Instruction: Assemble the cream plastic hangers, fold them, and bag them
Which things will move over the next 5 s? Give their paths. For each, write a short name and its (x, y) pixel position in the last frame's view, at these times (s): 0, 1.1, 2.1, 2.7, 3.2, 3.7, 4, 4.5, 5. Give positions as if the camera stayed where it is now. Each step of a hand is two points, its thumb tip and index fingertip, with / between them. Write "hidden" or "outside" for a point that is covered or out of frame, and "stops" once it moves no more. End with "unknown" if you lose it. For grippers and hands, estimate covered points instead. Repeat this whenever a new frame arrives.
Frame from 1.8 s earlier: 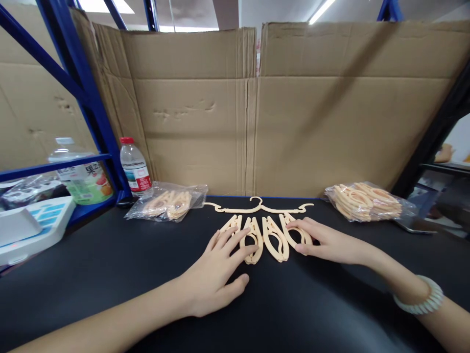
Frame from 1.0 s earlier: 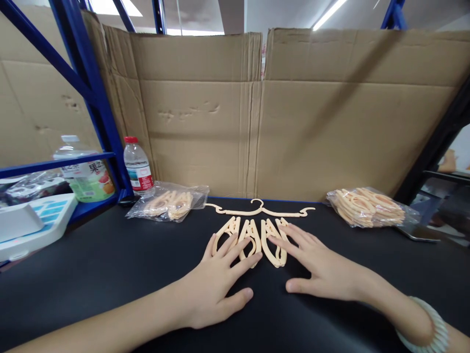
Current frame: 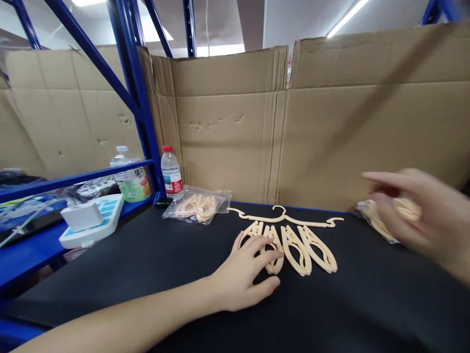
cream folding plastic hanger: (284, 217) (294, 208) (288, 209) (287, 206) (290, 211) (292, 229) (297, 265) (293, 278) (295, 271)
left hand: (274, 282)/(285, 257) (270, 253)/(276, 237) (256, 229)/(254, 213) (260, 228)/(255, 220) (260, 229)/(257, 223) (262, 228)/(250, 214) (275, 241)/(264, 225) (281, 248)/(271, 232) (286, 257)/(285, 248)
right hand: (358, 201)/(347, 188) (334, 224)/(334, 226) (339, 233)/(331, 230) (349, 226)/(338, 221) (337, 229)/(324, 219) (338, 231)/(329, 230) (327, 241)/(324, 225) (310, 274)/(293, 267) (315, 284)/(290, 256)

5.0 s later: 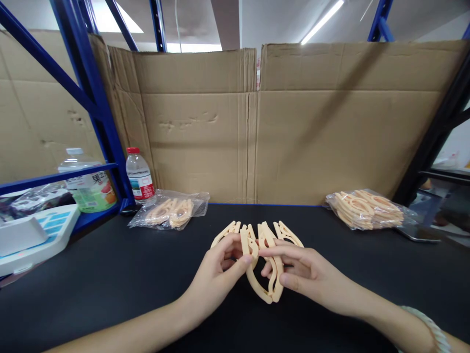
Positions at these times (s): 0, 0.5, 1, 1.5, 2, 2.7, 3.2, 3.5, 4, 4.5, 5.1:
cream folding plastic hanger: (263, 269) (260, 274) (300, 241) (312, 236) (297, 216) stops
clear plastic bag: (175, 207) (175, 207) (175, 207) (175, 207) (175, 207) (175, 207) (175, 207) (175, 207) (174, 207) (177, 203) (265, 254)
left hand: (254, 256)/(256, 246) (255, 256)/(250, 258) (245, 244)/(246, 254) (249, 270)/(256, 254) (254, 291)/(261, 250) (261, 253)/(260, 227) (259, 243)/(258, 221) (247, 237)/(251, 217) (196, 215)/(198, 212) (201, 201)/(207, 202) (258, 285)/(254, 283)
right hand: (279, 279)/(258, 254) (286, 294)/(257, 262) (302, 227)/(291, 228) (303, 227)/(306, 228) (298, 253)/(291, 226) (263, 243)/(263, 221) (260, 234)/(261, 216) (262, 232)/(261, 214) (267, 231)/(266, 225) (271, 229)/(268, 226) (295, 206)/(290, 207)

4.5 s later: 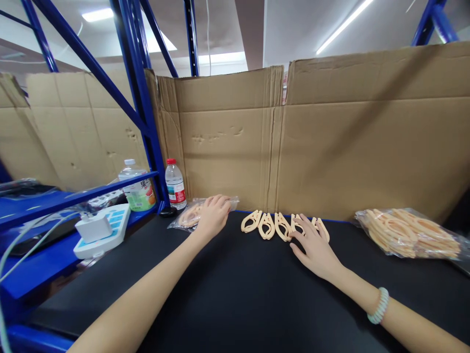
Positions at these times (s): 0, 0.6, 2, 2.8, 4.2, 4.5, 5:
cream folding plastic hanger: (321, 230) (319, 232) (320, 229) (320, 229) (367, 318) (326, 320) (314, 285)
clear plastic bag: (208, 211) (292, 273) (285, 274) (291, 273) (300, 285) (301, 288) (294, 280)
left hand: (227, 210)/(232, 211) (283, 301)/(279, 298) (272, 276)/(277, 271) (279, 272)/(283, 278) (289, 288)/(298, 296) (291, 291)/(300, 300) (294, 296)/(297, 304)
right hand: (294, 243)/(290, 239) (321, 224)/(315, 223) (289, 282)/(286, 276) (287, 277)/(288, 277) outside/(399, 337) outside (326, 318)/(317, 318)

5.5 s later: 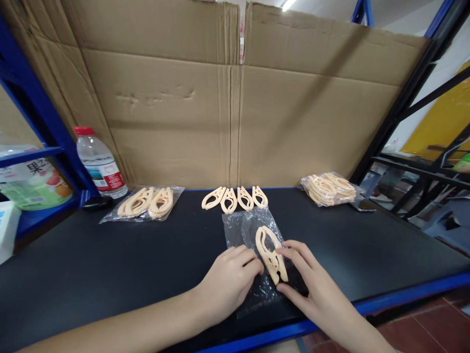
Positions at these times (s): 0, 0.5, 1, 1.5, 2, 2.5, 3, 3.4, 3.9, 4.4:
cream folding plastic hanger: (271, 254) (273, 255) (272, 249) (274, 238) (269, 233) stops
cream folding plastic hanger: (260, 197) (260, 197) (260, 197) (260, 197) (260, 197) (260, 199) (288, 209) (290, 217) (306, 226) hidden
left hand: (256, 269)/(261, 276) (260, 268)/(265, 277) (262, 272)/(272, 268) (259, 273)/(269, 268) (259, 270)/(265, 269) (255, 267)/(260, 273) (256, 268)/(260, 272) (258, 266)/(261, 271) (259, 263)/(263, 268) (258, 261)/(264, 264)
right hand: (285, 278)/(277, 254) (284, 294)/(270, 283) (282, 290)/(265, 286) (280, 282)/(262, 286) (273, 276)/(264, 278) (271, 193)/(252, 192) (301, 212)/(295, 208) (307, 226)/(296, 218) (324, 233)/(315, 227) unknown

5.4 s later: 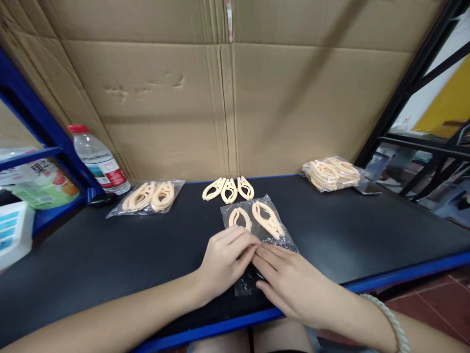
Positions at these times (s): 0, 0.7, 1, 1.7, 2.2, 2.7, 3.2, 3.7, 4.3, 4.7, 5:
cream folding plastic hanger: (245, 188) (245, 190) (256, 193) (291, 188) (280, 203) (267, 222) stops
cream folding plastic hanger: (229, 191) (229, 191) (229, 191) (229, 191) (229, 191) (229, 191) (229, 191) (230, 193) (259, 188) (318, 240) (290, 265)
clear plastic bag: (258, 239) (261, 245) (261, 246) (263, 248) (259, 247) (257, 246) (263, 245) stops
right hand: (259, 285)/(246, 259) (249, 184)/(238, 183) (269, 190)/(259, 189) (310, 185)/(306, 181) unknown

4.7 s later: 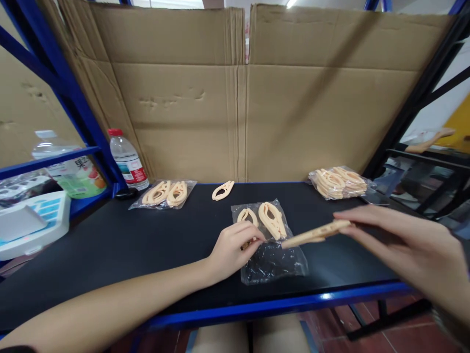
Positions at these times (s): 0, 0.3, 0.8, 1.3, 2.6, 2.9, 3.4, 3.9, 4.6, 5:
cream folding plastic hanger: (316, 234) (290, 256) (246, 219) (244, 219) (244, 219) (244, 219) (242, 223) (238, 242) (233, 253) (234, 254)
cream folding plastic hanger: (223, 190) (223, 190) (223, 190) (222, 190) (288, 272) (271, 224) (269, 223) (266, 237) (262, 250) (263, 252)
clear plastic bag: (268, 241) (267, 239) (264, 240) (267, 243) (265, 244) (263, 244) (270, 243) (263, 260) (252, 262) (250, 255)
left hand: (260, 239)/(265, 244) (259, 233)/(265, 236) (257, 234)/(264, 236) (257, 238)/(263, 240) (256, 235)/(263, 236) (256, 236)/(263, 237) (261, 247)/(264, 250) (246, 276)/(252, 282) (244, 323)/(251, 301) (230, 295)/(247, 293)
right hand: (344, 228)/(335, 218) (342, 305)/(313, 283) (264, 253)/(251, 246) (243, 182)/(228, 180) (325, 313)/(302, 305) (273, 249)/(267, 252) (312, 250)/(285, 247) (314, 305)/(293, 276) (296, 281)/(293, 290) (287, 266)/(286, 277)

